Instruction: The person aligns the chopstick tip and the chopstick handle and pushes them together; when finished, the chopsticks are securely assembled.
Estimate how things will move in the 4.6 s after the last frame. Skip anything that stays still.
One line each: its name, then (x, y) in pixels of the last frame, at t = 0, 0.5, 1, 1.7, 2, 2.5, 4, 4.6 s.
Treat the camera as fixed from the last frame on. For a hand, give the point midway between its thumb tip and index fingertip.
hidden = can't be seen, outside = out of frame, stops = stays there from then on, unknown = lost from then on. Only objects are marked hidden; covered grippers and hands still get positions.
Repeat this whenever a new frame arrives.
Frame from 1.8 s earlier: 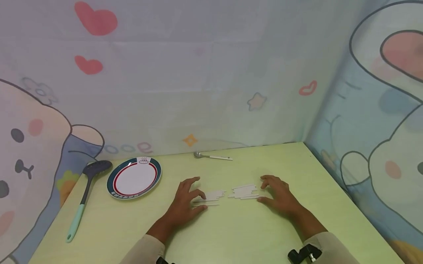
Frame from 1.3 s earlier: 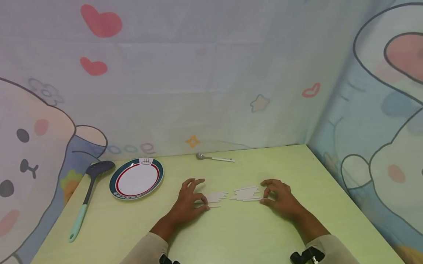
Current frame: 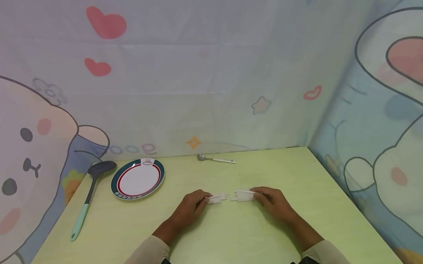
white chopstick tip: (214, 197) (214, 200) (216, 201) (215, 202) (215, 203) (212, 204) (214, 213) (214, 213)
white chopstick handle: (249, 192) (238, 197) (235, 200) (235, 200) (235, 201) (233, 204) (235, 212) (233, 213)
left hand: (209, 194) (211, 197) (213, 199) (212, 199) (213, 199) (216, 201) (210, 208) (210, 200)
right hand: (249, 189) (234, 194) (230, 198) (230, 198) (230, 199) (228, 201) (235, 209) (236, 200)

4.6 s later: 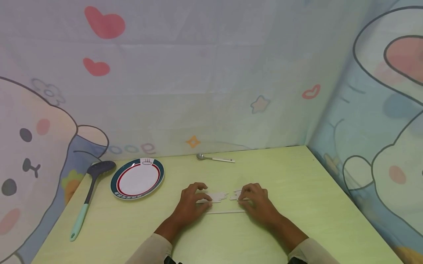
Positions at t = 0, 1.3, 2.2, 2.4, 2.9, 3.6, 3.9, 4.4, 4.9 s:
white chopstick tip: (209, 202) (212, 200) (216, 201) (216, 201) (216, 203) (214, 205) (214, 207) (216, 208) (218, 208)
white chopstick handle: hidden (239, 198) (234, 203) (234, 203) (234, 203) (235, 206) stops
left hand: (210, 199) (209, 196) (217, 197) (217, 197) (217, 198) (218, 200) stops
right hand: (236, 199) (236, 193) (229, 199) (229, 199) (229, 199) (227, 201) (227, 203) stops

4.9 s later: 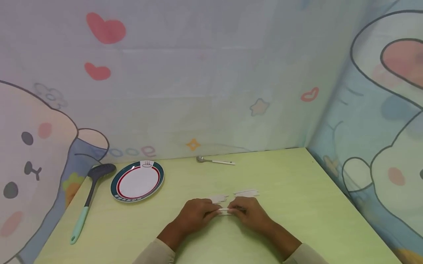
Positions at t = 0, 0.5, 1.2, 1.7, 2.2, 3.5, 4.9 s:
left hand: (219, 205) (220, 206) (217, 202) (209, 204) (209, 206) (207, 199) (206, 195)
right hand: (226, 206) (225, 207) (230, 201) (237, 202) (237, 205) (238, 199) (236, 194)

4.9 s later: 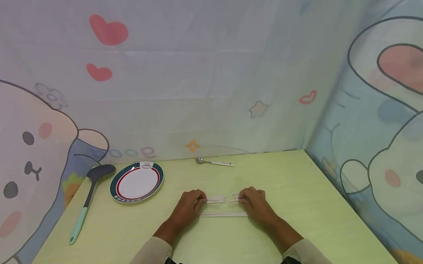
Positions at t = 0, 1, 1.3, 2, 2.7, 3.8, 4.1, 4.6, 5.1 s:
white chopstick tip: (212, 202) (212, 202) (212, 202) (216, 206) (212, 204) (213, 213) stops
white chopstick handle: (238, 201) (233, 202) (233, 202) (232, 206) (236, 204) (235, 212) stops
left hand: (205, 196) (208, 197) (209, 198) (217, 203) (210, 201) (210, 209) (208, 205) (207, 197) (208, 199)
right hand: (236, 195) (230, 198) (230, 198) (227, 202) (234, 201) (235, 207) (236, 203) (234, 196) (234, 197)

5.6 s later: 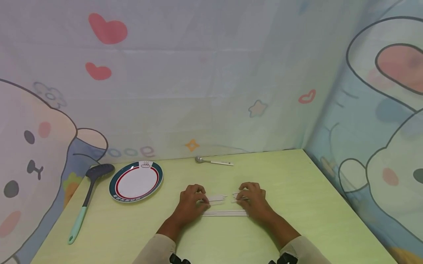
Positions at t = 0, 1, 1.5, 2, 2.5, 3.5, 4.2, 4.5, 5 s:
white chopstick handle: (239, 200) (235, 198) (234, 201) (234, 201) (231, 204) (234, 199) (235, 207) stops
right hand: (234, 197) (232, 195) (231, 196) (231, 196) (226, 200) (232, 196) (234, 202) (234, 202) (238, 192)

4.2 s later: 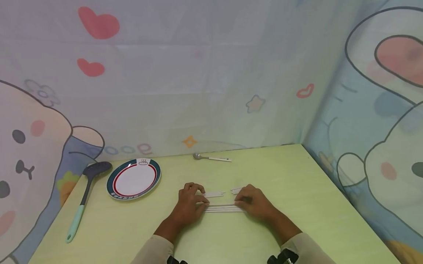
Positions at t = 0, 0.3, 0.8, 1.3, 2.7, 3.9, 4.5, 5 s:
white chopstick handle: hidden hidden (241, 193) (240, 194) (234, 195) (230, 201) (234, 196) (233, 201)
left hand: (207, 199) (206, 200) (206, 194) (205, 195) (206, 192) (215, 196) (209, 193) (206, 198)
right hand: (233, 198) (233, 198) (237, 188) (237, 191) (232, 191) (226, 197) (234, 192) (233, 198)

